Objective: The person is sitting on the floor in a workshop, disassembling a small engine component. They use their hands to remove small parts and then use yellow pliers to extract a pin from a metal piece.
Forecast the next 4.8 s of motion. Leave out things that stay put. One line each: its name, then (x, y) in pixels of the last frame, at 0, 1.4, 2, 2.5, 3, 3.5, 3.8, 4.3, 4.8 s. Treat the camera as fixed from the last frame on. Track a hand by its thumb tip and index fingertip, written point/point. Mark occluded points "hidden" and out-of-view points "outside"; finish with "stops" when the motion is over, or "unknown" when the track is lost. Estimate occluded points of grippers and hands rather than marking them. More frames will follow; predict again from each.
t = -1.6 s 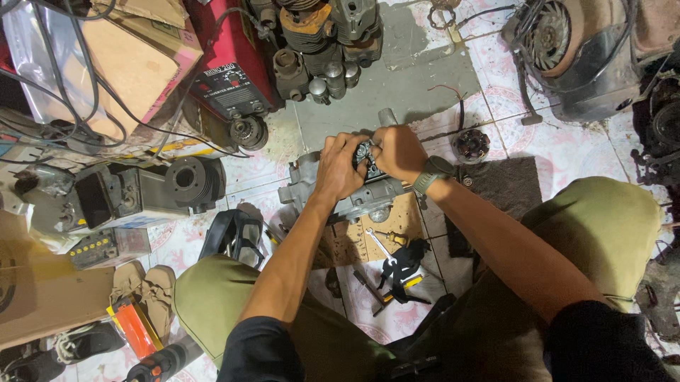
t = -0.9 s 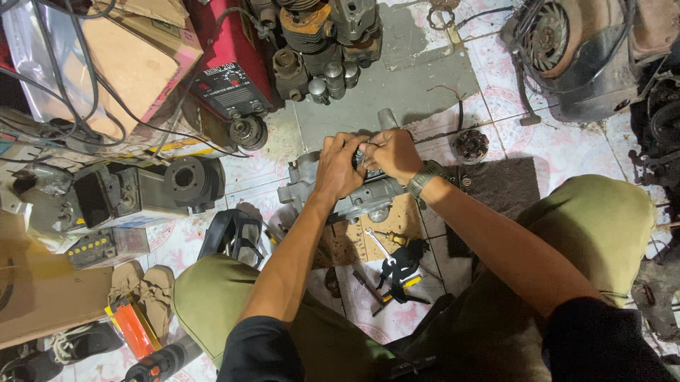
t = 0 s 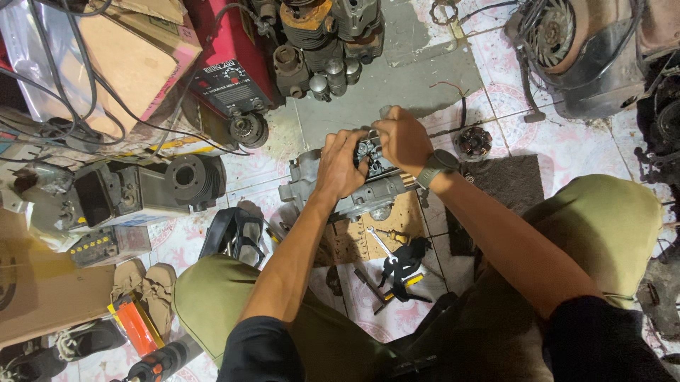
small silver hex key: (373, 136) (375, 136) (375, 135) (377, 143) (373, 144) (375, 134) (370, 121) (372, 128) (372, 136)
right hand: (383, 135)/(374, 130) (377, 139)/(379, 142) (382, 140)/(381, 139) (378, 146)/(377, 144) (366, 151)/(371, 144) (382, 140)/(381, 140) (375, 128)/(371, 123) (374, 129)/(369, 126) (371, 136)/(365, 131)

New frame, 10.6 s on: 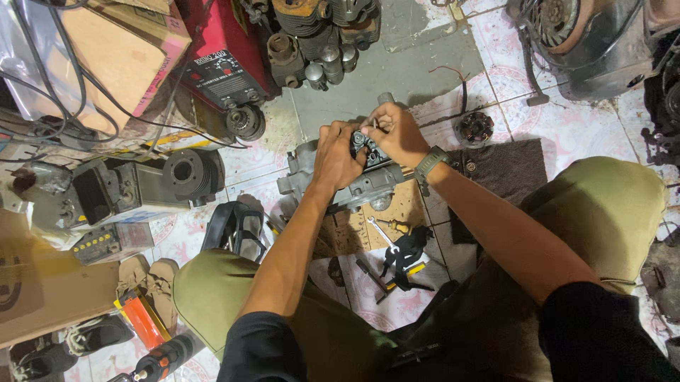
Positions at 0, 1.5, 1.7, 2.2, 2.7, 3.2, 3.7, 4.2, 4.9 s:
small silver hex key: (372, 122) (370, 118) (369, 117) (371, 114) (374, 110) (445, 104) (513, 145) hidden hidden
small metal bolt: hidden hidden hidden (363, 135) (365, 130) (424, 126) (491, 158) (454, 186) (445, 185)
left hand: (363, 153)/(359, 130) (364, 153)/(359, 130) (364, 152)/(359, 129) (365, 150)/(361, 129) (364, 138)/(361, 133) (423, 133)/(420, 131) (496, 166)/(497, 160) (461, 187)/(461, 182) (432, 181)/(443, 180)
right hand: (367, 130)/(369, 121) (369, 125)/(363, 124) (369, 126)/(363, 123) (370, 122)/(363, 121) (374, 119)/(368, 116) (440, 108)/(439, 112) (520, 140)/(519, 143) (555, 142)/(549, 144) (547, 142)/(549, 142)

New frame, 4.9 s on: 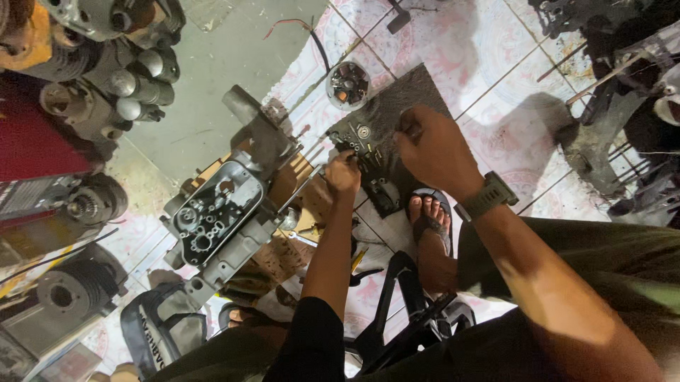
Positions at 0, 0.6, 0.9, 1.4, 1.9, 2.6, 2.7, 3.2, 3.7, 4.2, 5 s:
small silver hex key: hidden (275, 171) (206, 245) (185, 241) (180, 244) (181, 246) (179, 249) (177, 249) (184, 232) (150, 259) (168, 233)
left hand: (335, 161)/(346, 155) (344, 223)/(345, 212) (221, 306)/(225, 296) (165, 282)/(150, 268) (168, 280)/(158, 265) (172, 262)/(166, 254) stops
right hand: (398, 131)/(402, 124) (288, 186)/(282, 174) (209, 251)/(203, 242) (194, 244)/(190, 240) (199, 249)/(199, 246) (198, 251)/(205, 248) (193, 256)/(202, 253) (197, 252)/(206, 252) (203, 234)/(190, 227) (179, 261)/(156, 257) (202, 231)/(174, 234)

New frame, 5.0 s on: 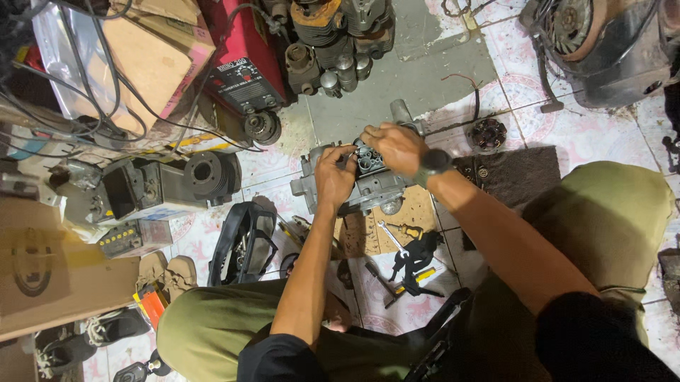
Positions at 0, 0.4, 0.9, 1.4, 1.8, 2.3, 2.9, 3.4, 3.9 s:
small silver hex key: (361, 139) (359, 140) (359, 140) (365, 148) (365, 147) (363, 149) (358, 153) stops
right hand: (381, 150)/(364, 141) (375, 140)/(367, 138) (377, 139)/(369, 139) (377, 152)/(375, 152) (376, 152)/(377, 153) (372, 157)/(374, 158) (365, 161)/(365, 157) (357, 160)/(357, 149) (364, 167)/(359, 149)

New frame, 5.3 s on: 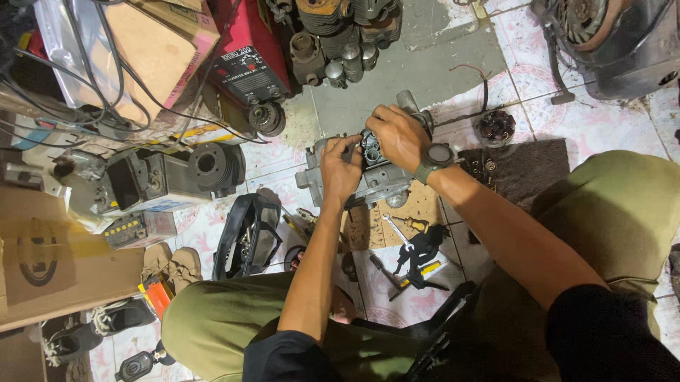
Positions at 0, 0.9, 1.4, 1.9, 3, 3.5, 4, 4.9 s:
right hand: (377, 130)/(374, 132) (380, 144)/(378, 141) (369, 154)/(372, 150) (372, 148)/(373, 146) (368, 150)/(371, 148) (371, 149)/(372, 148) (374, 149)/(375, 146) (374, 131)/(368, 136)

